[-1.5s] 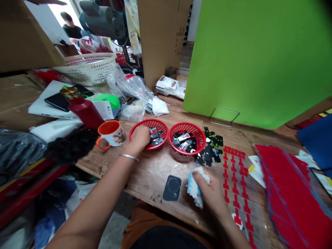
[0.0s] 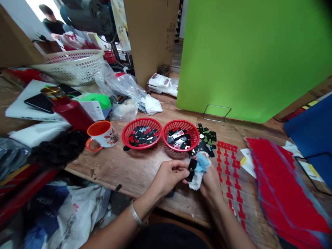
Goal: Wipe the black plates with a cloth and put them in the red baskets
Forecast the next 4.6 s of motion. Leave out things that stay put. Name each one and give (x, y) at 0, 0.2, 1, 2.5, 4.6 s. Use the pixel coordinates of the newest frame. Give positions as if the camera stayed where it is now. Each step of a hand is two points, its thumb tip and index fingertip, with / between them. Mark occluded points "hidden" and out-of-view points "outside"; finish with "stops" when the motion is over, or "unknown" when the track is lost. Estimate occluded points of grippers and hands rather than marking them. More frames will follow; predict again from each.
white and blue cloth: (200, 171) (190, 176) (199, 180) (197, 214) hidden
small black plate: (191, 169) (190, 157) hidden hidden hidden
left hand: (193, 173)/(191, 167) (191, 168)/(189, 164) (181, 135)/(179, 133) (148, 132)/(147, 129) (195, 167)/(191, 164)
right hand: (200, 155)/(195, 158) (190, 164)/(187, 163) (195, 168)/(197, 171) (180, 205)/(181, 216) unknown

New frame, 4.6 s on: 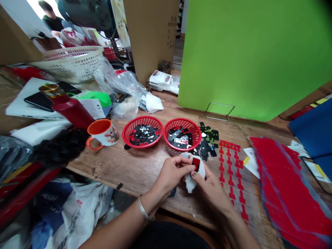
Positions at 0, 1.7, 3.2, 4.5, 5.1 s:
white and blue cloth: hidden hidden (191, 181) (190, 163) (203, 169)
small black plate with red backing: (196, 165) (173, 156) hidden hidden hidden
left hand: (197, 167)/(193, 164) (175, 145)/(174, 141) unknown

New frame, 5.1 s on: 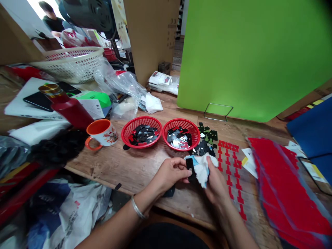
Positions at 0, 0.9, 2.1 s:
white and blue cloth: (202, 169) (189, 183) (189, 170)
right hand: (204, 158)/(195, 159) (185, 177)/(188, 183) (189, 168)/(186, 157)

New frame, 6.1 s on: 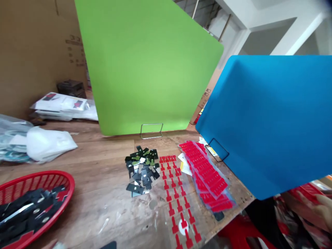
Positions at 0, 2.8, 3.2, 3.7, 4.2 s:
white and blue cloth: hidden outside (132, 231) (144, 232) (123, 225)

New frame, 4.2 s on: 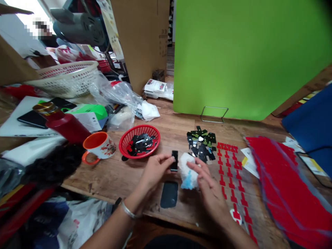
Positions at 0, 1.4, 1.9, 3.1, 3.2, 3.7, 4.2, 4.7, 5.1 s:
white and blue cloth: (188, 171) hidden (202, 190) (194, 202) (195, 202) (190, 174) (200, 181) (195, 183) (198, 196)
bunch of black plates with red backing: (174, 160) (189, 171) (173, 165) hidden hidden (168, 163) (181, 176) (175, 173) (138, 139)
left hand: (177, 158)/(177, 158) (193, 176)/(186, 172) (178, 167)/(175, 165) (149, 145)/(147, 143) (148, 139)/(144, 139) (182, 164)/(180, 165) (195, 176)/(192, 184) (184, 170)/(184, 176) (148, 136)/(147, 137)

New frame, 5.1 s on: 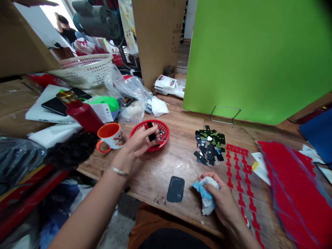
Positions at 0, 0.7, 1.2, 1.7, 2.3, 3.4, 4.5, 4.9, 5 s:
white and blue cloth: (206, 194) (202, 197) (202, 169) (212, 183) (209, 186) (202, 197) (209, 184) (203, 184) (204, 184)
bunch of black plates with red backing: (150, 132) (152, 129) (184, 160) (191, 169) (175, 152) (151, 129) (191, 173) (189, 177) (188, 175)
left hand: (160, 129)/(159, 130) (161, 132)/(156, 132) (196, 161)/(191, 161) (205, 174)/(200, 175) (180, 152)/(177, 152) (160, 132)/(156, 130) (204, 178)/(200, 176) (203, 181)/(197, 182) (202, 179)/(196, 179)
right hand: (204, 183)/(205, 176) (199, 185)/(199, 182) (206, 174)/(206, 156) (216, 163)/(210, 163) (208, 175)/(204, 175) (200, 188)/(198, 183) (212, 167)/(203, 161) (201, 174)/(202, 183) (201, 175)/(198, 178)

